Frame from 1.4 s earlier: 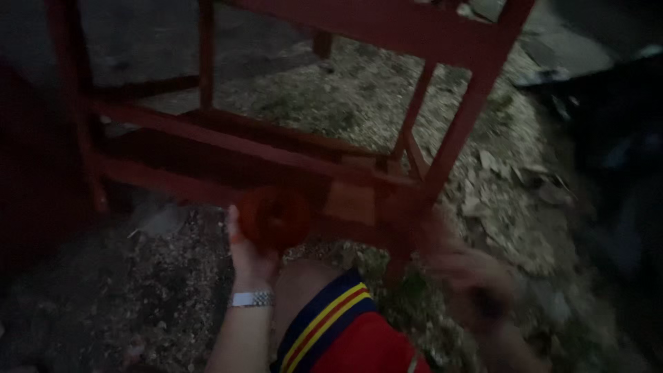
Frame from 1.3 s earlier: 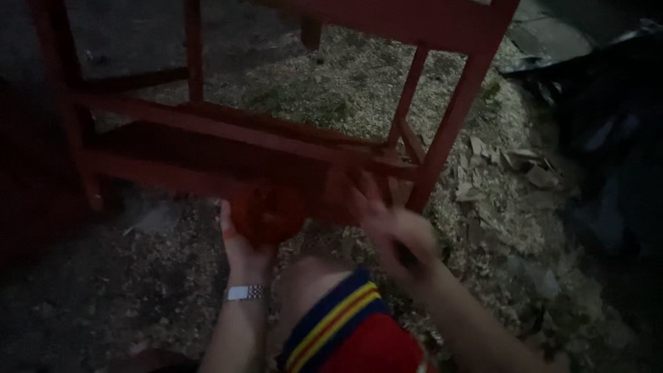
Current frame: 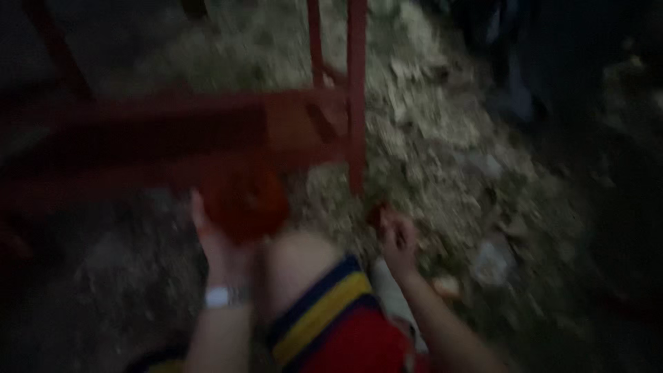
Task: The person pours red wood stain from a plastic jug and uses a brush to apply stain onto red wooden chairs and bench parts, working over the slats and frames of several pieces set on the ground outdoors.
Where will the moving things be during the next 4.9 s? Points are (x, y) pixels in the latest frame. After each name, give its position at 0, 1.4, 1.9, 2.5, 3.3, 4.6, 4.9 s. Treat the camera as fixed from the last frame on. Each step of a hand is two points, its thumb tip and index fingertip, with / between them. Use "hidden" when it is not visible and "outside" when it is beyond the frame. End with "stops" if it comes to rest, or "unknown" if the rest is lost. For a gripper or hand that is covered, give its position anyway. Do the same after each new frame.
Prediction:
round plastic cup of red stain: (243, 197) (210, 212) (202, 214) (158, 225) (18, 319) (19, 320) (4, 310)
paintbrush: (387, 224) (338, 185) (380, 208) (375, 182) (5, 174) (85, 205) (12, 211)
left hand: (190, 190)/(223, 164) (159, 216)/(185, 180) (148, 222)/(181, 191) (96, 241)/(131, 205) outside outside outside
right hand: (388, 219)/(385, 217) (332, 198)/(335, 200) (382, 195)/(382, 190) (387, 175)/(386, 180) (21, 185)/(18, 180) (113, 190)/(107, 196) (37, 219)/(37, 220)

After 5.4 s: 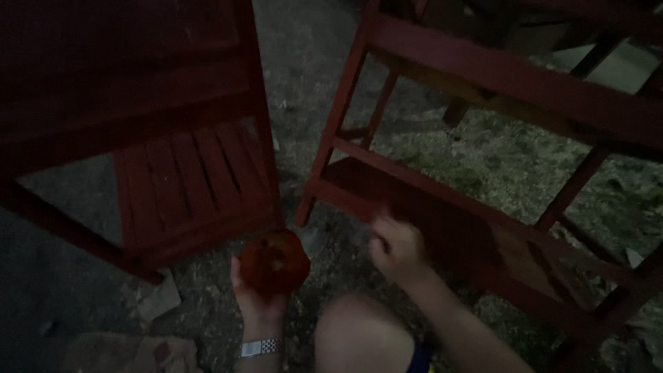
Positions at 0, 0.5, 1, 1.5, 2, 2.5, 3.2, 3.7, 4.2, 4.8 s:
round plastic cup of red stain: (273, 263) (295, 238) (279, 222) (284, 215) (356, 228) (435, 231) (481, 238) (461, 227) (389, 182) (344, 158)
paintbrush: (378, 226) (441, 205) (380, 90) (388, 105) (550, 218) outside (643, 262) outside (546, 92) (520, 141)
left hand: (231, 261)/(257, 245) (252, 229)/(278, 217) (237, 217)/(263, 207) (245, 208)/(270, 200) (330, 204)/(346, 204) (396, 203)/(427, 198) (444, 207)/(470, 207) (427, 196)/(458, 195) (348, 161)/(378, 155) (300, 133)/(330, 143)
right hand: (377, 232)/(377, 232) (446, 214)/(439, 217) (405, 103)/(401, 105) (413, 106)/(409, 111) (506, 233)/(519, 220) (623, 276)/(620, 253) (624, 254)/(643, 267) outside (488, 98)/(513, 78) (528, 158)/(523, 145)

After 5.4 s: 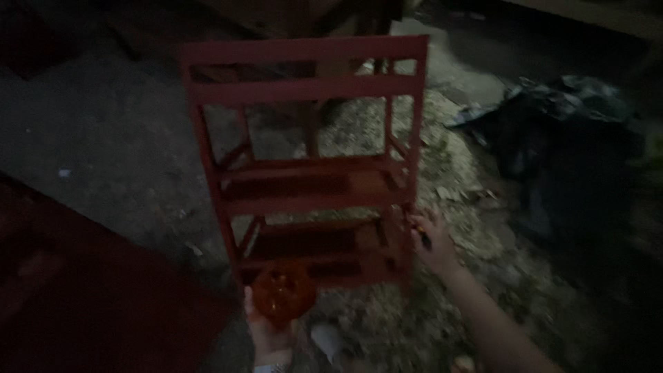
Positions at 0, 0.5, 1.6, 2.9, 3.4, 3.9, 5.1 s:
round plastic cup of red stain: (283, 294) (314, 265) (312, 180) (349, 156) (351, 157) (342, 161) (338, 165)
paintbrush: (416, 226) (417, 230) (391, 132) (397, 152) (397, 143) (397, 157) (404, 153)
left hand: (245, 287)/(268, 273) (277, 255)/(301, 244) (287, 160)/(314, 165) (332, 133)/(350, 151) (334, 134)/(356, 149) (328, 137)/(345, 155) (321, 142)/(336, 158)
right hand: (414, 229)/(414, 217) (415, 234)/(415, 235) (387, 143)/(394, 145) (382, 164)/(384, 164) (381, 152)/(383, 154) (379, 170)/(382, 171) (390, 165)/(394, 161)

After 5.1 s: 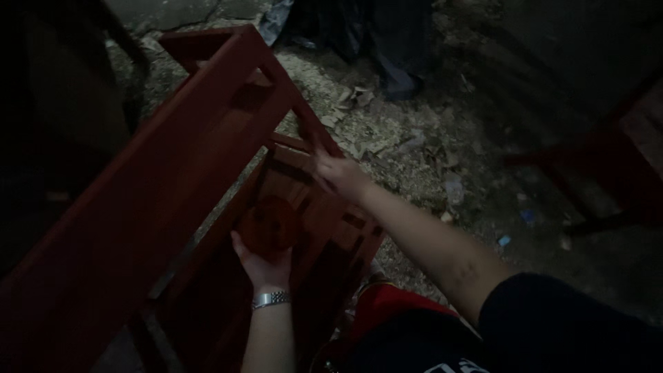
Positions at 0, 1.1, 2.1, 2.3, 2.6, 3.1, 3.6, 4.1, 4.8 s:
round plastic cup of red stain: (269, 226) (289, 218) (267, 243) (265, 247) (236, 296) outside (165, 342) outside (155, 329)
paintbrush: (316, 153) (308, 90) (293, 43) (261, 37) (256, 44) (30, 346) (245, 80) (20, 291) (250, 31)
left hand: (231, 231)/(253, 218) (252, 233)/(268, 200) (233, 274)/(243, 231) (229, 281)/(240, 237) (191, 339)/(203, 284) outside/(144, 369) outside/(136, 330) outside outside/(120, 318)
right hand: (316, 177)/(315, 170) (325, 88)/(317, 93) (310, 33)/(302, 35) (268, 36)/(261, 26) (259, 62)/(249, 42) (30, 354)/(19, 349) (240, 67)/(234, 64) (18, 330)/(31, 322) (238, 46)/(241, 44)

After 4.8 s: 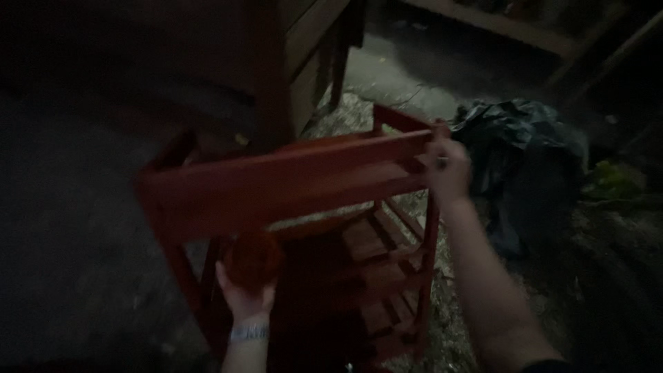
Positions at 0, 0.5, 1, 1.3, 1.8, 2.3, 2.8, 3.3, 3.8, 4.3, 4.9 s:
round plastic cup of red stain: (253, 260) (185, 313) (187, 326) (176, 338) (172, 339) (170, 330) (169, 333) (176, 323) (209, 296) (226, 302) (176, 315)
paintbrush: (440, 145) (148, 210) (195, 267) (190, 232) (229, 192) (227, 191) (238, 193) (247, 217) (215, 336) (237, 319) (250, 200)
left hand: (216, 259)/(241, 237) (138, 335)/(168, 304) (139, 354)/(168, 321) (134, 369)/(164, 335) (125, 369)/(151, 338) (119, 360)/(152, 325) (119, 361)/(155, 322) (123, 343)/(161, 303) (161, 300)/(182, 279) (198, 289)/(208, 282) (127, 331)/(151, 304)
right hand: (427, 148)/(429, 148) (132, 220)/(137, 217) (213, 288)/(201, 281) (198, 270)/(200, 263) (259, 185)/(247, 188) (256, 176)/(247, 181) (260, 186)/(250, 190) (264, 205)/(262, 209) (232, 359)/(224, 357) (236, 327)/(236, 331) (274, 192)/(260, 191)

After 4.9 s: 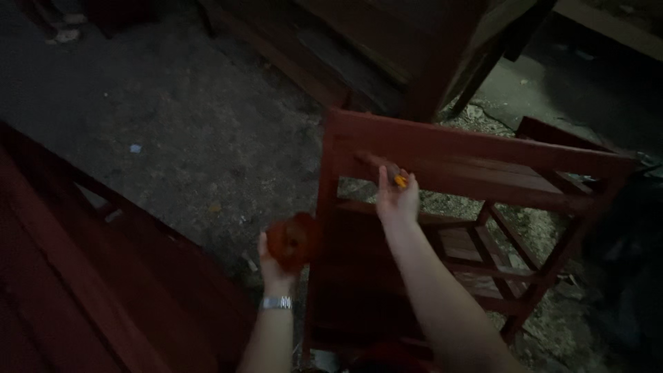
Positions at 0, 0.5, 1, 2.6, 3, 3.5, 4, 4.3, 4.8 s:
round plastic cup of red stain: (293, 241) (290, 254) (285, 253) (300, 258) (289, 259) (397, 263) (407, 269) (420, 278) (396, 299)
paintbrush: (384, 171) (376, 161) (326, 182) (402, 216) (393, 214) (621, 257) (608, 248) (573, 254) (550, 277)
left hand: (260, 235)/(277, 225) (259, 247)/(276, 239) (252, 249)/(272, 239) (273, 250)/(288, 246) (262, 257)/(277, 253) (376, 251)/(386, 245) (390, 262)/(398, 252) (400, 269)/(407, 257) (379, 293)/(384, 281)
right hand: (410, 172)/(396, 167) (394, 160)/(382, 158) (338, 216)/(331, 210) (393, 220)/(392, 220) (388, 226)/(393, 228) (586, 255)/(590, 256) (592, 247)/(591, 250) (570, 266)/(571, 254) (542, 300)/(540, 286)

